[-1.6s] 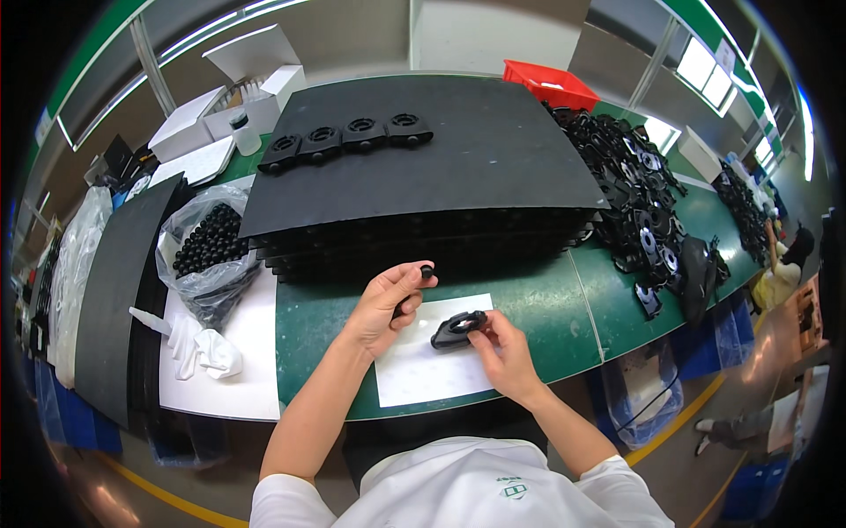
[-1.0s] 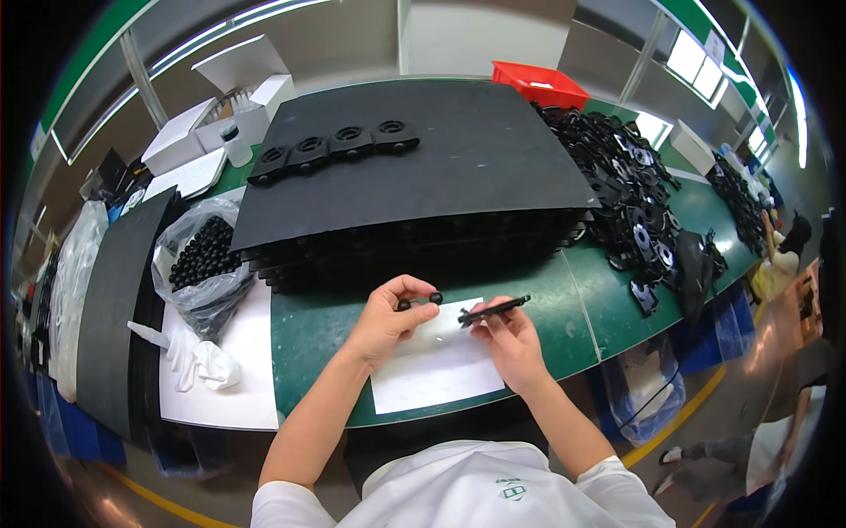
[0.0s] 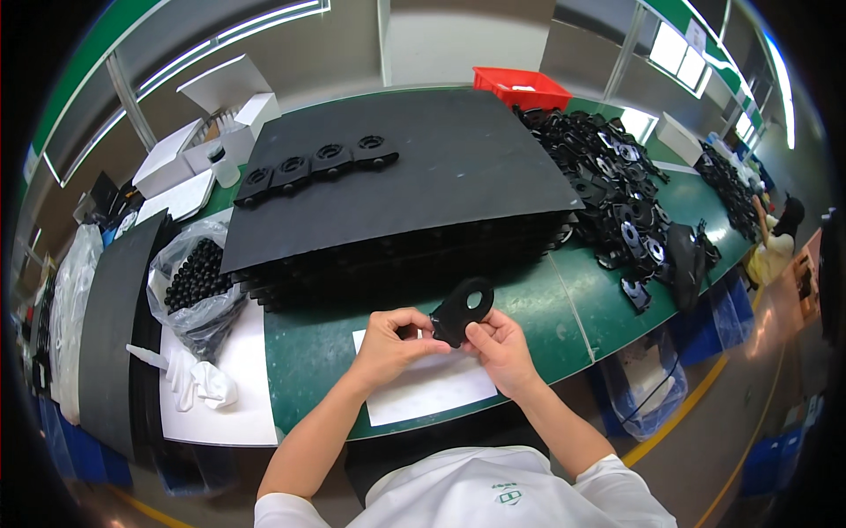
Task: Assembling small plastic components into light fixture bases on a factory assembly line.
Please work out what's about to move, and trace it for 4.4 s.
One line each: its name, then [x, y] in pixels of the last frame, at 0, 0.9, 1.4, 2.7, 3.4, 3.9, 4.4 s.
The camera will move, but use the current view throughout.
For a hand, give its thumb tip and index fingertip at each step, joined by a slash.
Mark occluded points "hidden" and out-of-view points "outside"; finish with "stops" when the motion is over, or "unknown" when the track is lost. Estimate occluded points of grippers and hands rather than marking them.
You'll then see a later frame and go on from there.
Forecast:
black plastic fixture base: [461, 312] [411, 145] stops
black plastic fixture base: hidden hidden hidden [431, 347] [427, 360] [486, 316] [474, 318]
small black round knob: hidden hidden [394, 302] [404, 291] [410, 296] [444, 327] hidden
left hand: [446, 350]/[433, 340] [395, 307]/[404, 286] [388, 287]/[403, 296] [396, 295]/[400, 280] [406, 308]/[408, 288] [443, 338]/[442, 323] [449, 347]/[444, 329]
right hand: [470, 327]/[463, 317] [423, 128]/[427, 136] [638, 266]/[638, 265] [456, 346]/[452, 339] [451, 355]/[446, 347] [488, 322]/[484, 309] [482, 323]/[475, 314]

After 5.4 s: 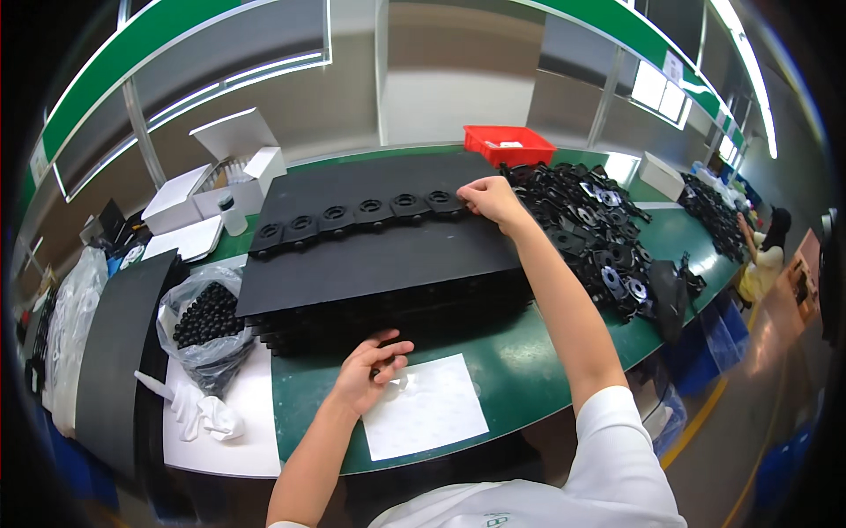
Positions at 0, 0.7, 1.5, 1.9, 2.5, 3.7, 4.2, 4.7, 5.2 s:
black plastic fixture base: hidden hidden [439, 383] [429, 390] [423, 402] [472, 360] [453, 356] [496, 193] [477, 200]
small black round knob: hidden [389, 348] [401, 338] [404, 341] [408, 343] [438, 371] hidden hidden hidden
small black round knob: hidden hidden hidden hidden hidden hidden hidden [384, 368] [388, 347]
left hand: [388, 350]/[396, 336] [384, 333]/[397, 342] [395, 340]/[403, 334] [399, 344]/[406, 335] [403, 349]/[408, 333] [433, 379]/[441, 364] [440, 390]/[426, 380] [387, 334]/[402, 331] [387, 341]/[400, 331]
right hand: [461, 194]/[461, 196] [577, 254]/[588, 258] [455, 387]/[451, 378] [444, 393]/[441, 386] [438, 401]/[435, 391] [475, 364]/[470, 358] [464, 368]/[455, 360] [511, 190]/[517, 179] [525, 183]/[520, 186]

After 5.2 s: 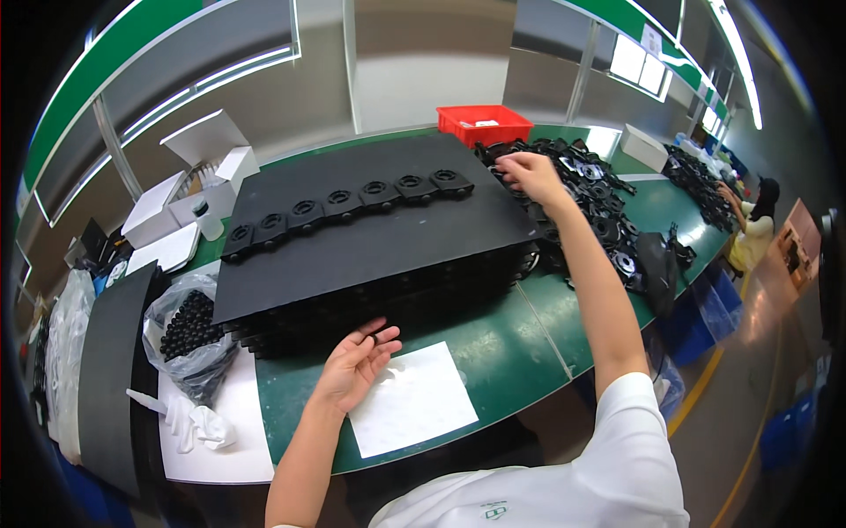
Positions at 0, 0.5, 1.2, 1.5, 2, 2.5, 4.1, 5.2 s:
black plastic fixture base: hidden hidden [427, 374] [416, 381] [414, 392] [461, 345] [499, 163] [478, 178]
small black round knob: [371, 339] [377, 341] [381, 329] [383, 331] [387, 333] [413, 355] hidden hidden
left hand: [370, 333]/[383, 322] [367, 334]/[383, 336] [375, 331]/[385, 328] [377, 335]/[382, 325] [383, 340]/[388, 322] [410, 365]/[415, 348] [371, 327]/[388, 344] [356, 335]/[356, 328]
right hand: [503, 161]/[498, 164] [600, 268]/[609, 257] [443, 380]/[439, 372] [433, 384]/[432, 376] [431, 390]/[427, 379] [463, 349]/[456, 344] [513, 165]/[517, 156] [534, 298]/[533, 289]

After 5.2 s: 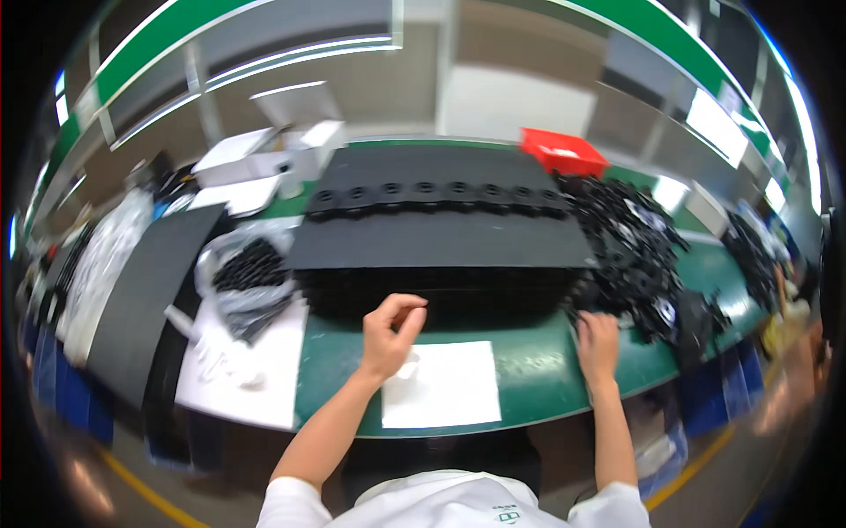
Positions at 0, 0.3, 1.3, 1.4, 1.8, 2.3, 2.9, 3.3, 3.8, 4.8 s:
black plastic fixture base: hidden [596, 348] [613, 343] [620, 348] [619, 348] [538, 362] [459, 368] [461, 371] [501, 353] [508, 347]
handful of small black knobs: hidden hidden hidden hidden [258, 275] [424, 338] [431, 337] [428, 339] [439, 341] [453, 349]
left hand: [418, 312]/[420, 307] [277, 265]/[276, 260] [279, 258]/[269, 255] [275, 251]/[264, 249] [241, 256]/[255, 261] [438, 321]/[445, 312] [444, 312]/[450, 309] [443, 317]/[450, 305] [460, 329]/[464, 324] [479, 368]/[470, 359]
right hand: [582, 324]/[584, 316] [608, 352]/[613, 338] [613, 350]/[628, 336] [614, 348]/[630, 338] [619, 349]/[623, 341] [543, 370]/[544, 362] [474, 375]/[474, 367] [475, 375]/[476, 370] [501, 360]/[502, 353] [507, 356]/[505, 346]

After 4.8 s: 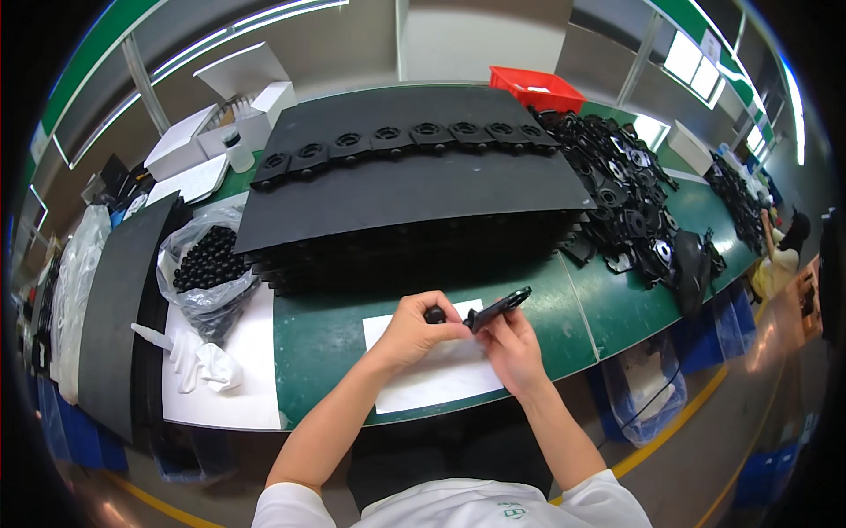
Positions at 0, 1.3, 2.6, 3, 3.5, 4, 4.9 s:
black plastic fixture base: [497, 309] [262, 213] stops
black plastic fixture base: hidden hidden [482, 334] [446, 337] [442, 346] [503, 308] [493, 302]
handful of small black knobs: [434, 315] [404, 306] [409, 306] [406, 309] [406, 309] [419, 316] [431, 315]
left hand: [466, 333]/[454, 325] [405, 274]/[417, 282] [419, 276]/[426, 277] [421, 281]/[423, 273] [422, 281]/[426, 264] [445, 297]/[446, 294] [468, 330]/[461, 315]
right hand: [495, 316]/[491, 304] [397, 190]/[395, 161] [504, 339]/[500, 330] [464, 342]/[461, 334] [461, 348]/[460, 337] [502, 313]/[497, 306] [498, 311]/[493, 303]

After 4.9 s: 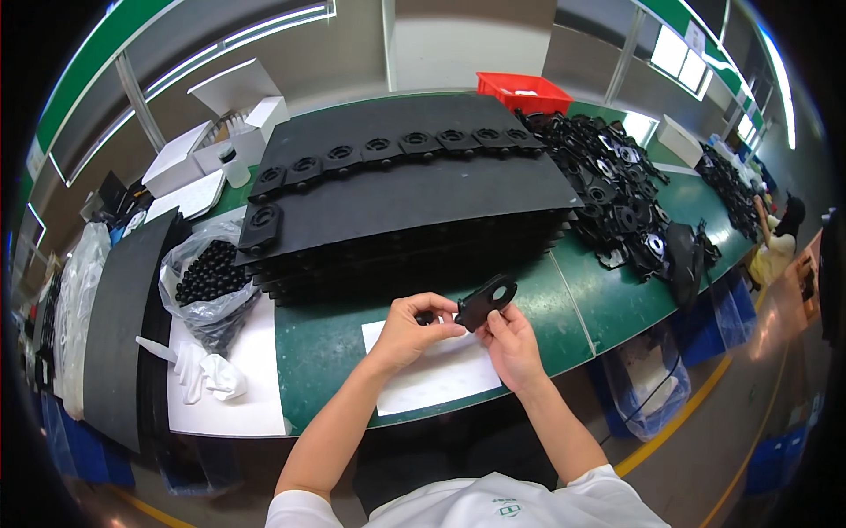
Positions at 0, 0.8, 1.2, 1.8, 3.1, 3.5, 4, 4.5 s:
black plastic fixture base: [485, 302] [331, 197] [301, 214] stops
black plastic fixture base: hidden hidden hidden hidden [447, 332] [448, 337] [457, 331] [496, 303]
handful of small black knobs: [426, 318] [407, 313] [411, 317] [406, 311] [401, 315] [401, 318] [406, 320] [420, 315]
left hand: [462, 331]/[455, 317] [409, 272]/[428, 274] [423, 302]/[429, 278] [405, 273]/[422, 290] [413, 279]/[422, 282] [420, 290]/[425, 273] [422, 287]/[432, 276] [452, 323]/[454, 308]
right hand: [491, 311]/[486, 303] [352, 189]/[358, 167] [335, 189]/[340, 170] [580, 256]/[590, 236] [461, 341]/[459, 334] [463, 342]/[461, 334] [464, 337]/[464, 325] [493, 311]/[488, 304]

